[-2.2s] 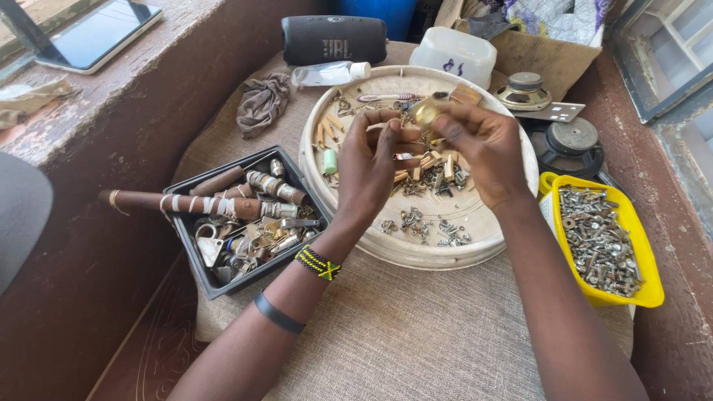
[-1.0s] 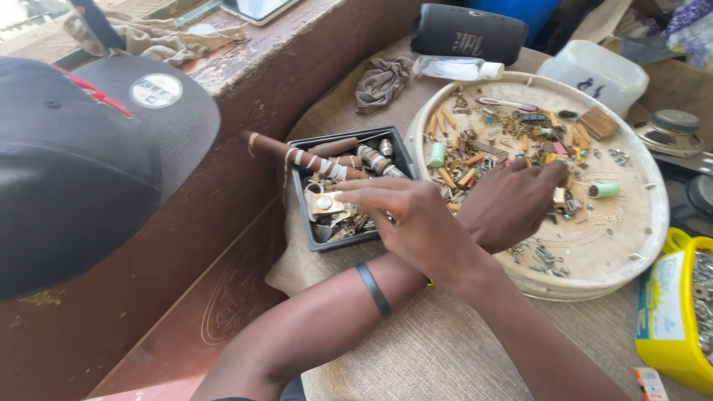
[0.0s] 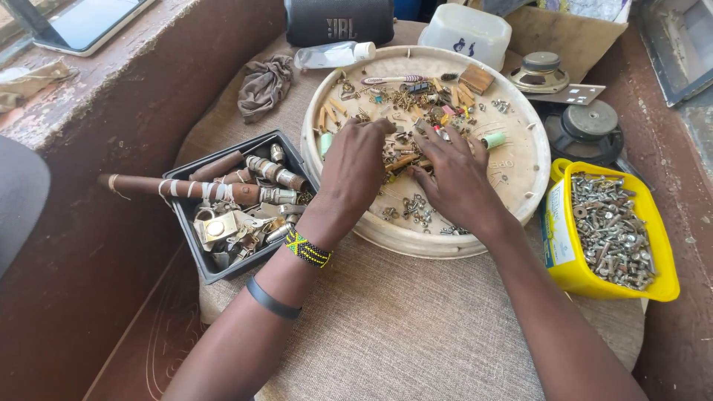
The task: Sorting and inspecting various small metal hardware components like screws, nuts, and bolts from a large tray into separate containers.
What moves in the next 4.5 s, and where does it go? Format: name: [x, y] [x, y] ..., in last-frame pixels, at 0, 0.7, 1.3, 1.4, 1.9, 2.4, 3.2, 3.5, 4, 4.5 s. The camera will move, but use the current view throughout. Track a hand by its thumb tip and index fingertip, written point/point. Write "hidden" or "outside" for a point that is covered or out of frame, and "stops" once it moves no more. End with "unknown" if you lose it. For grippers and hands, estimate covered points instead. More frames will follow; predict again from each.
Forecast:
small silver metal pin: hidden hidden hidden hidden hidden hidden [429, 139] [443, 131] [440, 131] [437, 138]
left hand: [377, 147]/[389, 136] [367, 152]/[390, 133] [372, 160]/[388, 135] [375, 159]/[391, 135] [399, 167]/[410, 153] [410, 159]/[411, 159] [425, 139]/[420, 115] [432, 137]/[433, 104] [426, 130]/[435, 125] [421, 133]/[425, 130]
right hand: [412, 166]/[412, 140] [412, 151]/[410, 143] [414, 144]/[413, 135] [415, 141]/[411, 128] [428, 137]/[430, 112] [291, 200]/[278, 185] [426, 150]/[423, 122] [444, 137]/[448, 122] [453, 132]/[448, 116] [450, 137]/[448, 129]

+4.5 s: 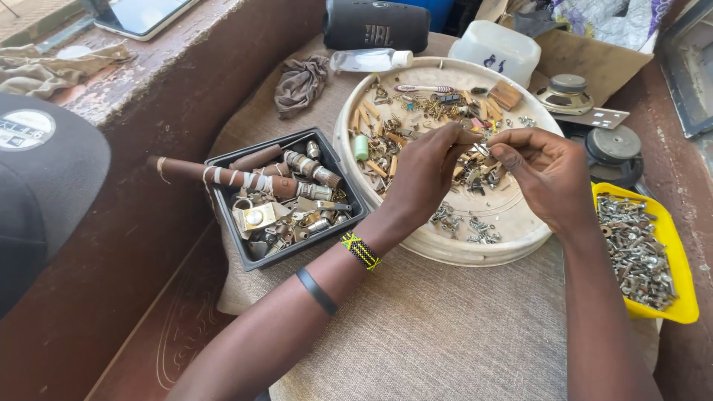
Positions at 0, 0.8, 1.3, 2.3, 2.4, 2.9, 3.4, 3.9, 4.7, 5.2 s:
left hand: [467, 142]/[471, 140] [442, 180]/[456, 167] [447, 194]/[450, 171] [446, 198]/[446, 173] [446, 195]/[447, 172] [440, 183]/[445, 167] [437, 185]/[440, 177] [431, 175]/[442, 164] [447, 141]/[454, 123] [459, 134]/[460, 121]
right hand: [494, 148]/[492, 141] [391, 178]/[381, 161] [467, 165]/[456, 149] [426, 146]/[427, 132] [435, 138]/[435, 122] [470, 139]/[460, 130] [376, 202]/[363, 177] [487, 154]/[478, 144] [465, 147]/[469, 134] [473, 140]/[481, 130]

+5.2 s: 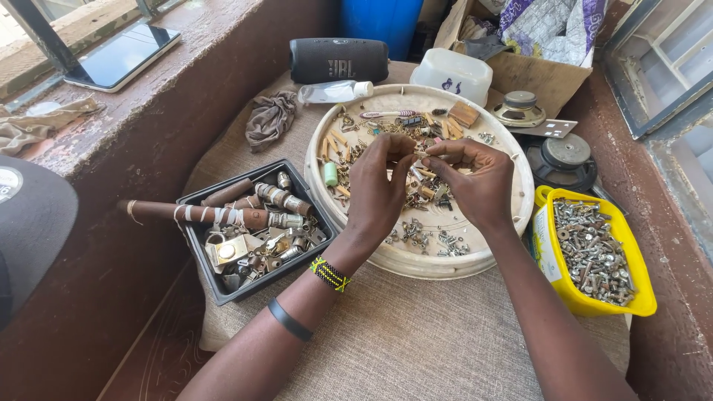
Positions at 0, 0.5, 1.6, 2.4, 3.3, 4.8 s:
short wooden peg: hidden hidden hidden [414, 159] [466, 116] hidden
left hand: [410, 154]/[409, 142] [416, 161]/[415, 157] [380, 197]/[387, 184] [398, 169]/[410, 148] [405, 204]/[404, 195] [383, 200]/[391, 189]
right hand: [423, 159]/[428, 149] [433, 136]/[435, 132] [433, 199]/[419, 183] [440, 172]/[429, 149] [466, 116]/[481, 90] [437, 167]/[434, 158]

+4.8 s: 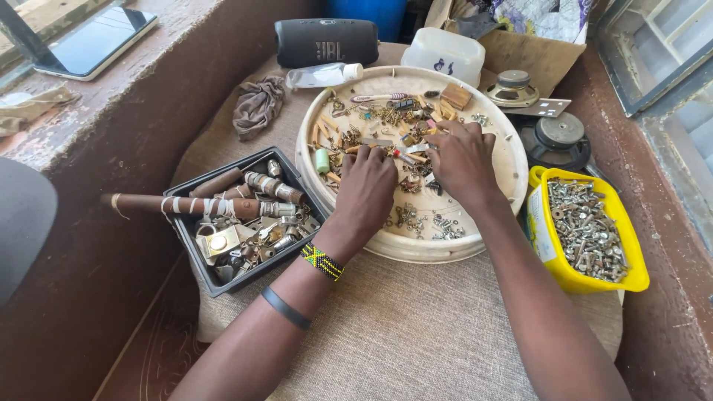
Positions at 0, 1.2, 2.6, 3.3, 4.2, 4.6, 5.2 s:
flat silver metal strip: [417, 148] [424, 122] [433, 144] [425, 172] [203, 222] [205, 233] [205, 233]
left hand: [377, 186]/[385, 174] [389, 130]/[409, 100] [369, 121]/[420, 122] [370, 122]/[422, 128] [407, 142]/[441, 155] [411, 145]/[439, 154] [408, 193]/[412, 177]
right hand: [431, 151]/[428, 142] [443, 116]/[440, 111] [446, 136]/[451, 117] [432, 156]/[435, 132] [192, 219]/[186, 198] [239, 194]/[226, 184] [434, 170]/[424, 150]

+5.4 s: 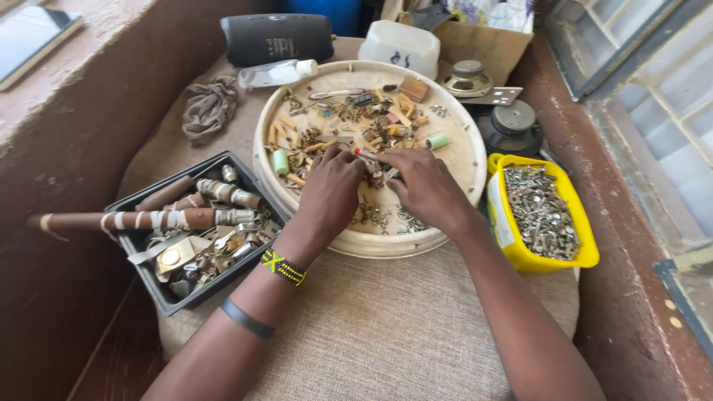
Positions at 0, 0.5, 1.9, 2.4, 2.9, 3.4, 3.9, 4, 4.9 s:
small steel screw: hidden hidden hidden [391, 153] [428, 148] [543, 166] hidden hidden hidden
left hand: [352, 180]/[361, 174] [344, 170]/[359, 158] [357, 157]/[361, 131] [384, 146]/[367, 109] [381, 151]/[385, 124] [339, 193]/[372, 166] [360, 183]/[365, 178] [364, 183]/[365, 178] [374, 151]/[373, 151]
right hand: [387, 181]/[377, 159] [395, 173]/[381, 160] [254, 194]/[239, 178] [394, 159]/[395, 133] [430, 154]/[439, 145] [550, 171]/[553, 163] [393, 182]/[382, 170] [386, 184]/[376, 172] [381, 162]/[381, 150]

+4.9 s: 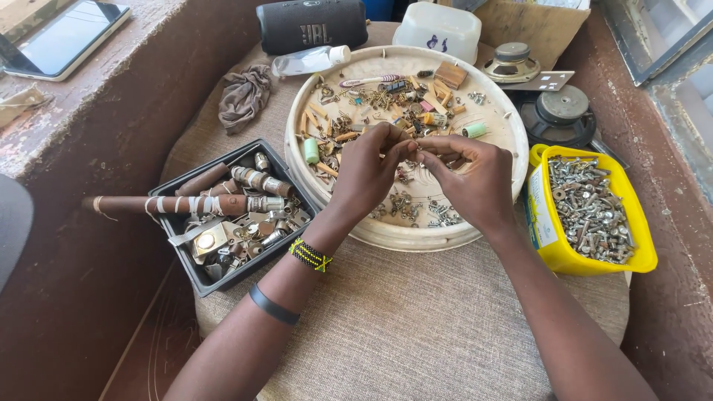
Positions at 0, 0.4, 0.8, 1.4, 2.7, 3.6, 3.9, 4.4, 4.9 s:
small dark bolt: [417, 149] [418, 152] [416, 147] [541, 115] [598, 150] hidden hidden hidden hidden
left hand: [410, 141]/[408, 141] [410, 147]/[415, 137] [413, 143]/[418, 135] [416, 144]/[418, 149] [392, 167]/[406, 167] [415, 139]/[419, 134] [418, 163]/[423, 155] [399, 176]/[406, 157] [385, 170]/[397, 156]
right hand: [417, 153]/[417, 140] [416, 152]/[421, 146] [418, 148]/[424, 140] [542, 112]/[542, 110] [610, 152]/[609, 139] [422, 156]/[423, 137] [447, 129]/[445, 122] [290, 166]/[276, 160] [422, 147]/[416, 134]

